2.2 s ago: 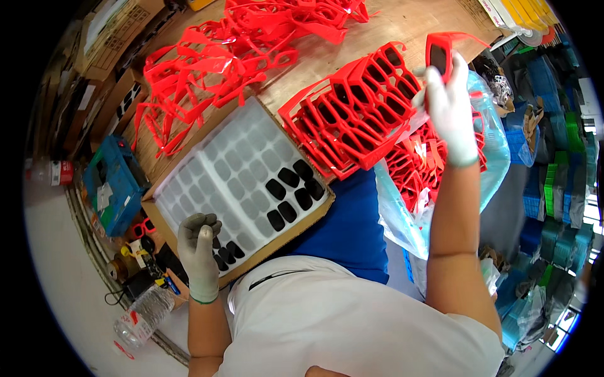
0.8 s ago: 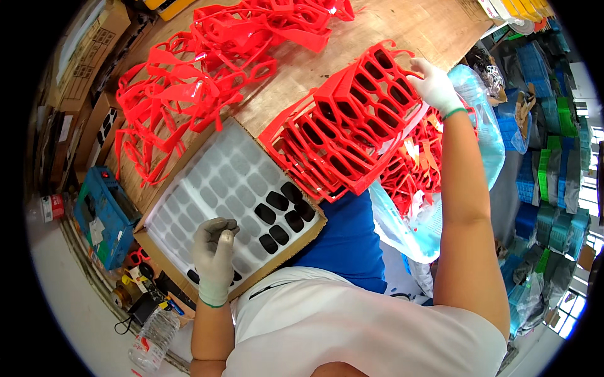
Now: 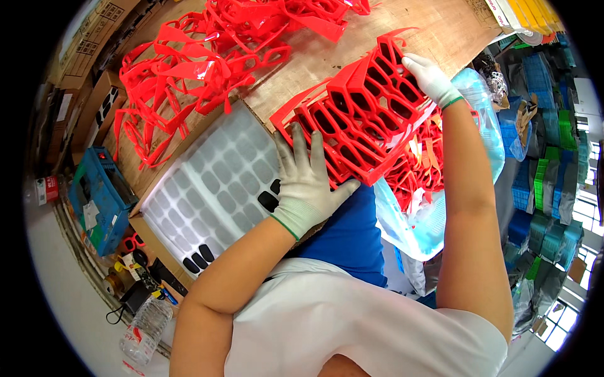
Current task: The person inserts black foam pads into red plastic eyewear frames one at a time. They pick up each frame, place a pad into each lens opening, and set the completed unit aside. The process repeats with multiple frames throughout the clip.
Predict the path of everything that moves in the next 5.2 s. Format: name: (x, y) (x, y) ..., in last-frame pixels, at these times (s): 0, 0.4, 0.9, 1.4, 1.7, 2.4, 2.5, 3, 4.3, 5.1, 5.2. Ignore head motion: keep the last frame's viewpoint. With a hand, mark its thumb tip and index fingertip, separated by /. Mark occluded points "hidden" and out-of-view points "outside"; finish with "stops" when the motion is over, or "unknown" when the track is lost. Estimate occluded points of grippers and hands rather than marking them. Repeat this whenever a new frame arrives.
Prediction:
red sunglasses: (401, 70) (403, 75) (395, 81) hidden hidden hidden hidden hidden hidden hidden hidden
stack of red sunglasses: (357, 111) (357, 115) (354, 122) stops
red eyewear frame: hidden hidden (124, 142) (126, 141) (118, 146) (223, 313) (252, 327) (249, 317) (247, 343) stops
black lens pad: (270, 233) (270, 233) (270, 233) (270, 233) (270, 233) (255, 261) (240, 261) (252, 303) (245, 320) (253, 308) (251, 310)
left hand: (352, 184)/(313, 131) (355, 179)/(314, 130) (348, 188)/(312, 136) (140, 137)/(132, 140) (117, 136)/(114, 135) (224, 302)/(223, 284) (245, 311)/(250, 291) (235, 295)/(237, 278) (236, 314)/(244, 299) (250, 314)/(257, 307) (248, 316)/(257, 309)
right hand: (405, 58)/(398, 62) (400, 59)/(394, 59) (396, 68)/(387, 68) (430, 79)/(428, 68) (282, 231)/(273, 222) (266, 264)/(260, 255) (251, 266)/(248, 258) (262, 297)/(252, 280) (251, 315)/(243, 310) (258, 307)/(254, 303) (260, 310)/(253, 306)

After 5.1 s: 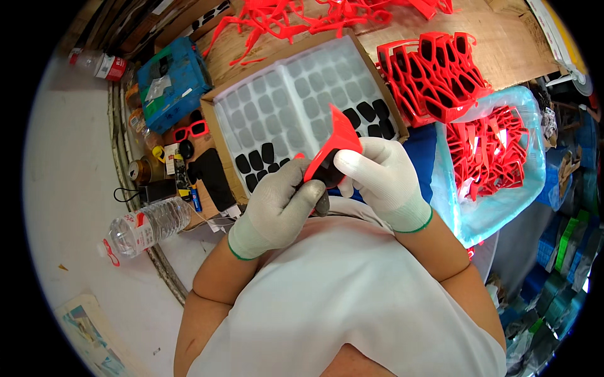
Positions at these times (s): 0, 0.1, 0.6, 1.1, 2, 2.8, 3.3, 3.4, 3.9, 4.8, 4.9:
red eyewear frame: (314, 184) (313, 185) (309, 189) (310, 193) (311, 196) (343, 173) (343, 181) (336, 189) (339, 186) (335, 190) (333, 192)
black lens pad: (327, 169) (326, 169) (322, 173) (324, 174) (327, 183) (341, 196) (339, 202) (337, 209) (342, 205) (337, 207) (336, 211)
left hand: (315, 184)/(322, 186) (313, 185)/(321, 187) (305, 186)/(314, 186) (307, 189)/(319, 184) (315, 203)/(310, 193) (291, 174)/(279, 160) (299, 167)/(299, 151) (295, 174)/(304, 156) (308, 176)/(317, 160) (306, 174)/(312, 167) (305, 179)/(313, 169)
right hand: (341, 157)/(328, 169) (342, 162)/(327, 169) (337, 171)/(322, 177) (341, 166)/(325, 173) (330, 190)/(338, 165) (344, 192)/(323, 153) (331, 186)/(320, 171) (332, 190)/(318, 185) (338, 183)/(323, 184) (332, 190)/(318, 186) (332, 194)/(319, 195)

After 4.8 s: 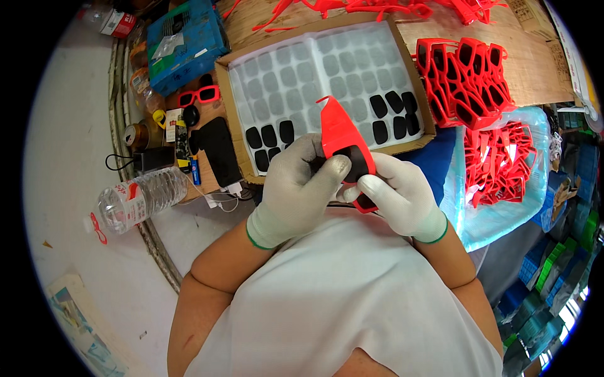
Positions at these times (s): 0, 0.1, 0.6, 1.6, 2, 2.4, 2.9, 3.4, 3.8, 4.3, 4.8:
red eyewear frame: (361, 181) (360, 183) (359, 187) (362, 159) (435, 143) (526, 86) (501, 73) hidden hidden hidden hidden
red eyewear frame: hidden hidden hidden hidden hidden outside (280, 115) (267, 114) (293, 140) (335, 159) (348, 185)
black lens pad: (353, 163) (352, 167) (346, 179) (356, 156) (466, 99) (522, 71) (497, 55) hidden hidden hidden hidden
black lens pad: hidden hidden hidden hidden hidden hidden hidden hidden hidden (353, 149) (369, 166)
left hand: (339, 160)/(345, 152) (338, 165)/(347, 156) (333, 185)/(347, 167) (347, 152)/(354, 137) outside outside (239, 102)/(248, 83) (279, 154)/(281, 110) (290, 135)/(299, 119) (342, 163)/(351, 154) (353, 185)/(367, 177)
right hand: (364, 181)/(348, 175) (365, 186)/(349, 185) (353, 194)/(355, 198) (373, 162)/(374, 171) (433, 140)/(423, 125) (522, 77)/(521, 86) (512, 66)/(518, 61) (378, 115)/(382, 103) (378, 108)/(378, 104) (370, 155)/(370, 135) (386, 160)/(369, 166)

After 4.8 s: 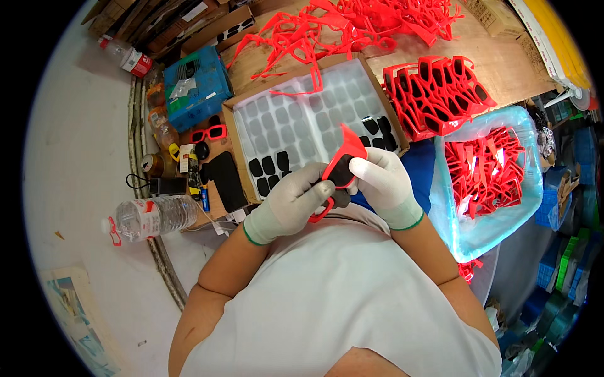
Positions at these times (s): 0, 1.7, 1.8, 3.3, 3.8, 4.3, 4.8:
red eyewear frame: (327, 188) (315, 186) (316, 187) (316, 184) (315, 181) (329, 151) (358, 158)
black lens pad: (343, 171) (329, 174) (329, 175) (337, 171) (336, 169) (353, 169) (358, 182)
left hand: (331, 186)/(344, 182) (316, 185)/(317, 180) (316, 185)/(317, 180) (325, 184)/(327, 179) (328, 183)/(320, 178) (282, 155)/(272, 145) (292, 153)/(294, 149)
right hand: (355, 163)/(343, 172) (338, 170)/(333, 177) (338, 170)/(333, 178) (348, 174)/(345, 174) (337, 175)/(341, 169) (364, 176)/(356, 178) (357, 181)/(343, 138)

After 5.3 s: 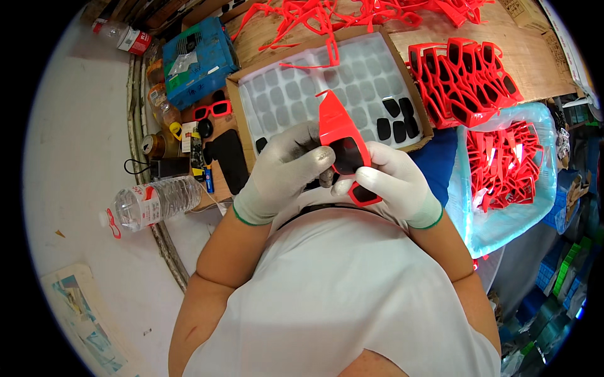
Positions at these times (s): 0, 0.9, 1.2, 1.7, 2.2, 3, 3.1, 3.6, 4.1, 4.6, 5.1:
red eyewear frame: (359, 172) (353, 173) (352, 162) (350, 171) (350, 176) (351, 180) (354, 180) (346, 188) (349, 176) (350, 166) (354, 168)
black lens pad: (364, 192) (362, 193) (358, 192) (353, 191) (354, 194) (355, 199) (356, 201) (346, 208) hidden hidden hidden
black lens pad: (345, 156) (340, 161) (340, 151) (340, 156) (340, 158) (341, 163) (343, 164) (334, 172) (333, 155) (332, 154) (340, 148)
left hand: (326, 152)/(339, 142) (325, 162)/(335, 151) (328, 148)/(331, 140) (326, 148)/(324, 145) (329, 151)/(331, 147) (325, 160)/(334, 153) (325, 162)/(337, 154) (314, 168)/(329, 158) (320, 161)/(326, 149) (323, 157)/(320, 149) (331, 162)/(329, 153)
right hand: (359, 171)/(340, 168) (357, 172)/(346, 179) (354, 164)/(349, 165) (349, 170)/(337, 154) (350, 169)/(341, 170) (352, 178)/(342, 185) (351, 179)/(345, 190) (345, 185)/(333, 195) (341, 173)/(340, 182) (339, 167)/(345, 175) (353, 167)/(346, 156)

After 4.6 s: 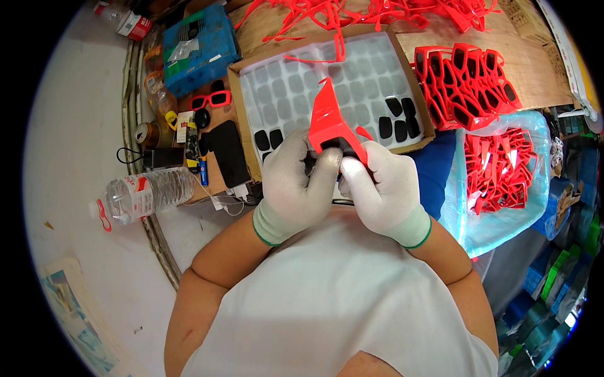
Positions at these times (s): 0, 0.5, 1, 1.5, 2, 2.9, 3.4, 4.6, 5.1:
red eyewear frame: (355, 162) (358, 165) (368, 163) (390, 173) (518, 75) (501, 80) hidden hidden hidden
red eyewear frame: (338, 35) (338, 35) (338, 35) (338, 35) (316, 40) (315, 86) (315, 140) (325, 170) (335, 170)
black lens pad: (338, 150) (345, 144) (355, 145) (373, 151) (516, 61) (494, 63) hidden hidden hidden
black lens pad: hidden hidden hidden hidden hidden hidden hidden (353, 155) (366, 156)
left hand: (331, 152)/(328, 143) (338, 157)/(336, 148) (352, 159)/(346, 147) (375, 163)/(391, 131) (324, 53)/(303, 46) (308, 73)/(304, 46) (320, 132)/(320, 111) (333, 171)/(341, 168) (346, 164)/(357, 159)
right hand: (347, 163)/(351, 172) (360, 163)/(353, 152) (369, 170)/(366, 158) (406, 190)/(379, 155) (515, 83)/(514, 72) (390, 127)/(388, 115) (381, 139)/(381, 134) (371, 145)/(345, 148) (388, 154)/(357, 150)

